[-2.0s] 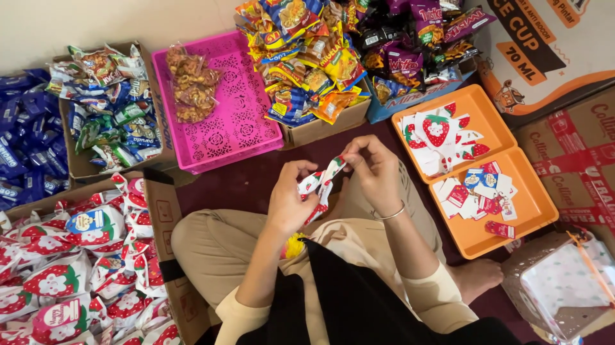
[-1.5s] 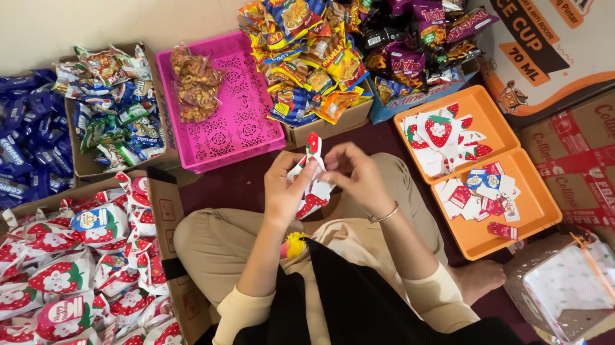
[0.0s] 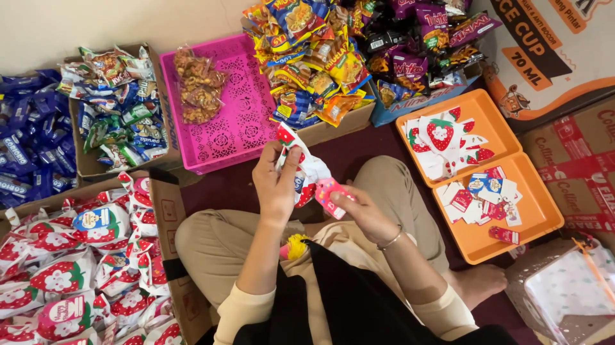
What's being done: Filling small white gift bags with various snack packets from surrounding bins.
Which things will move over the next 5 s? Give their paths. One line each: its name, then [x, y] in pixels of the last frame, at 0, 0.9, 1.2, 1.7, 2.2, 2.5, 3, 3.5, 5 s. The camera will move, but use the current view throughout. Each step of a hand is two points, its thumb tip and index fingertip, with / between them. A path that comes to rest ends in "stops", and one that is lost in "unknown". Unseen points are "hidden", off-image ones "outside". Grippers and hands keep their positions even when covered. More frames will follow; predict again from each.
white strawberry-print gift bag: [307, 176] [314, 188] [310, 195] [314, 203] [316, 193] [322, 201] [311, 211] [307, 202] [195, 223]
pink birthday gift tag: [332, 197] [331, 195] [328, 197] [329, 203] [330, 208] [330, 211] [326, 211] [321, 212] hidden
left hand: [297, 149]/[295, 153] [297, 176]/[301, 160] [291, 162]/[298, 164] [305, 168]/[300, 165] [313, 177]/[305, 180] [326, 203]/[322, 203] [295, 189]/[290, 190] [296, 177]/[294, 172] [182, 212]/[173, 208]
right hand: [326, 195]/[321, 192] [331, 158]/[323, 157] [327, 160]/[320, 159] [316, 177]/[323, 173] [323, 164]/[324, 169] [311, 174]/[313, 166] [305, 207]/[297, 188] [317, 187]/[302, 190] [270, 179]/[263, 179]

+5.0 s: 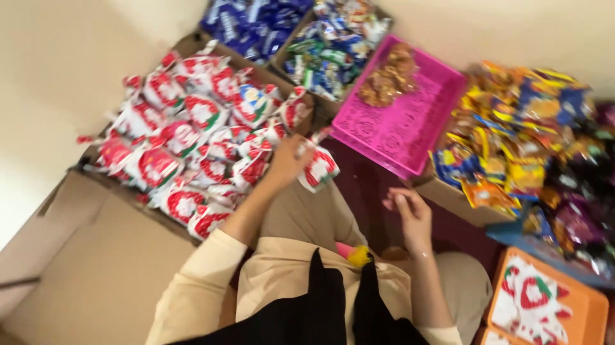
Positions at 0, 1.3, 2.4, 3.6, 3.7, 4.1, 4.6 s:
white strawberry-print gift bag: [316, 167] [228, 130] [298, 153] stops
pink birthday gift tag: hidden [232, 108] [270, 143] stops
white strawberry-print gift bag: hidden hidden hidden [555, 333] [562, 334] [565, 321] [538, 309]
left hand: [315, 150]/[308, 141] [218, 97]/[217, 101] [379, 195]/[375, 193] [487, 258]/[484, 256] [516, 282]/[514, 280] [549, 322]/[548, 307] [535, 304]/[537, 305]
right hand: [400, 195]/[394, 189] [410, 222]/[406, 220] [455, 254]/[453, 259] [587, 343]/outside [586, 342]/outside [570, 324]/[584, 324] [566, 327]/[547, 309]

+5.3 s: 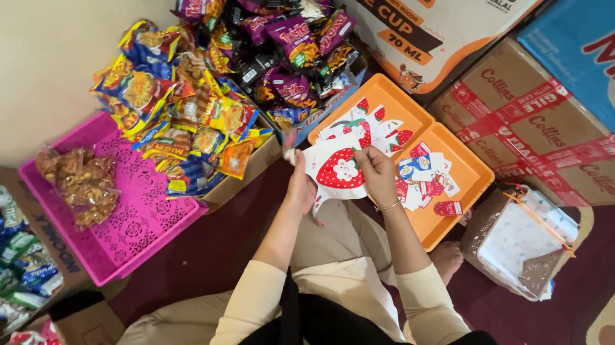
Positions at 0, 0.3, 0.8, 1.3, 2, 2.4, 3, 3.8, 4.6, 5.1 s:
white strawberry-print gift bag: [336, 170] [330, 171] [269, 218] [265, 218] [255, 237] [275, 227] [291, 234] [339, 194] [337, 198] [327, 193]
left hand: [296, 147]/[320, 152] [318, 174]/[317, 179] [299, 208]/[293, 209] [260, 229]/[248, 239] [256, 228]/[242, 207] [259, 244]/[261, 218] [285, 233]/[291, 222] [318, 170]/[314, 169] [311, 177]/[315, 187] [308, 177]/[312, 186]
right hand: [357, 150]/[355, 163] [354, 151]/[352, 162] [286, 227]/[289, 209] [287, 206]/[287, 206] [266, 238]/[262, 232] [289, 229]/[288, 231] [286, 236]/[292, 231] [412, 192]/[415, 195] [400, 176]/[400, 178] [392, 176]/[393, 172]

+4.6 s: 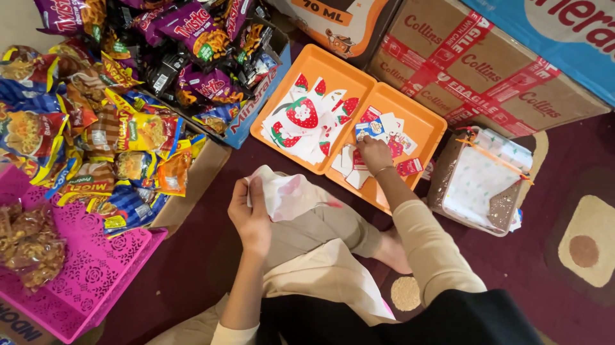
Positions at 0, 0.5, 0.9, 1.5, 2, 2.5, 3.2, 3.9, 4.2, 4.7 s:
white strawberry-print gift bag: [286, 195] [276, 191] [279, 194] [274, 195] [258, 205] [231, 225] [219, 233] [198, 254] [145, 293] [84, 331]
red gift tag: [359, 159] [359, 159] [354, 151] [341, 140] [323, 141] [310, 176] hidden hidden hidden hidden
left hand: [253, 180]/[260, 189] [250, 181]/[258, 189] [251, 180]/[260, 189] [243, 183]/[252, 193] [224, 195]/[236, 200] [193, 219]/[206, 218] [176, 233]/[186, 220] [191, 251]/[176, 258] [136, 284]/[131, 293] [66, 342]/[68, 342]
right hand: [360, 147]/[360, 148] [353, 149]/[353, 144] [367, 145]/[364, 134] [353, 137]/[349, 121] [352, 116]/[338, 119] [333, 123]/[319, 123] [279, 240]/[273, 204] [363, 149]/[368, 139] [245, 166]/[236, 164] [94, 261]/[84, 261]

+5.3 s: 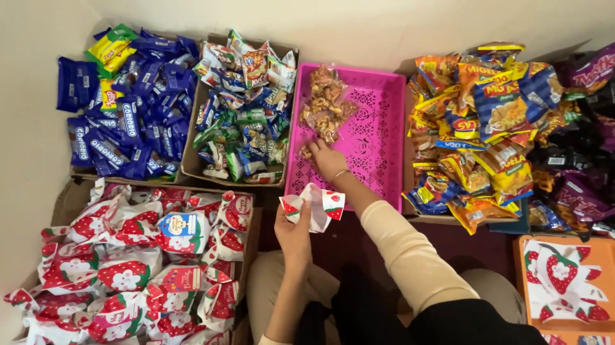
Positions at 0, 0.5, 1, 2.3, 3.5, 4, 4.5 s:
white strawberry-print gift bag: [314, 207] [329, 207] [320, 237] [345, 239] [270, 202] [264, 199] [277, 206]
clear packet of brown snacks: [313, 146] [369, 164] [345, 218] hidden hidden hidden hidden
blue Garuda snack packet: hidden hidden hidden hidden hidden [249, 101] [308, 121]
left hand: [314, 203]/[301, 197] [327, 202]/[314, 194] [322, 209]/[319, 202] [329, 223]/[333, 216] [251, 207]/[255, 209] [246, 198]/[247, 201] [256, 202]/[257, 206]
right hand: [309, 162]/[308, 144] [378, 167]/[375, 154] [345, 230]/[356, 210] [354, 216]/[356, 228] [274, 138]/[270, 132] [245, 118]/[241, 99] [315, 134]/[332, 95]

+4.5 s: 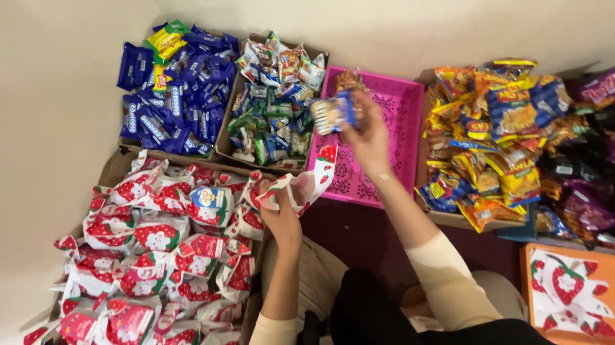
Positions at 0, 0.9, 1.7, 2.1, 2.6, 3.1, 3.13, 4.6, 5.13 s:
white strawberry-print gift bag: [300, 189] [329, 235] [334, 246] [353, 262] [359, 258] [360, 243] [361, 244] [318, 225] [224, 205]
blue Garuda snack packet: [335, 113] [365, 230] [391, 230] [377, 243] [373, 252] hidden hidden hidden [223, 209]
left hand: [281, 183]/[282, 187] [349, 239]/[352, 232] [311, 234]/[314, 232] [341, 237]/[345, 239] [352, 236]/[349, 238] [359, 242]/[363, 239] [358, 243]/[362, 239] [318, 221]/[321, 221] [190, 214]/[199, 216]
right hand: [340, 125]/[360, 91] [364, 244]/[369, 222] [396, 240]/[411, 235] [373, 254]/[381, 228] [369, 255]/[378, 243] [369, 238]/[370, 220] [367, 241]/[369, 224] [330, 223]/[329, 225] [249, 137]/[241, 121]

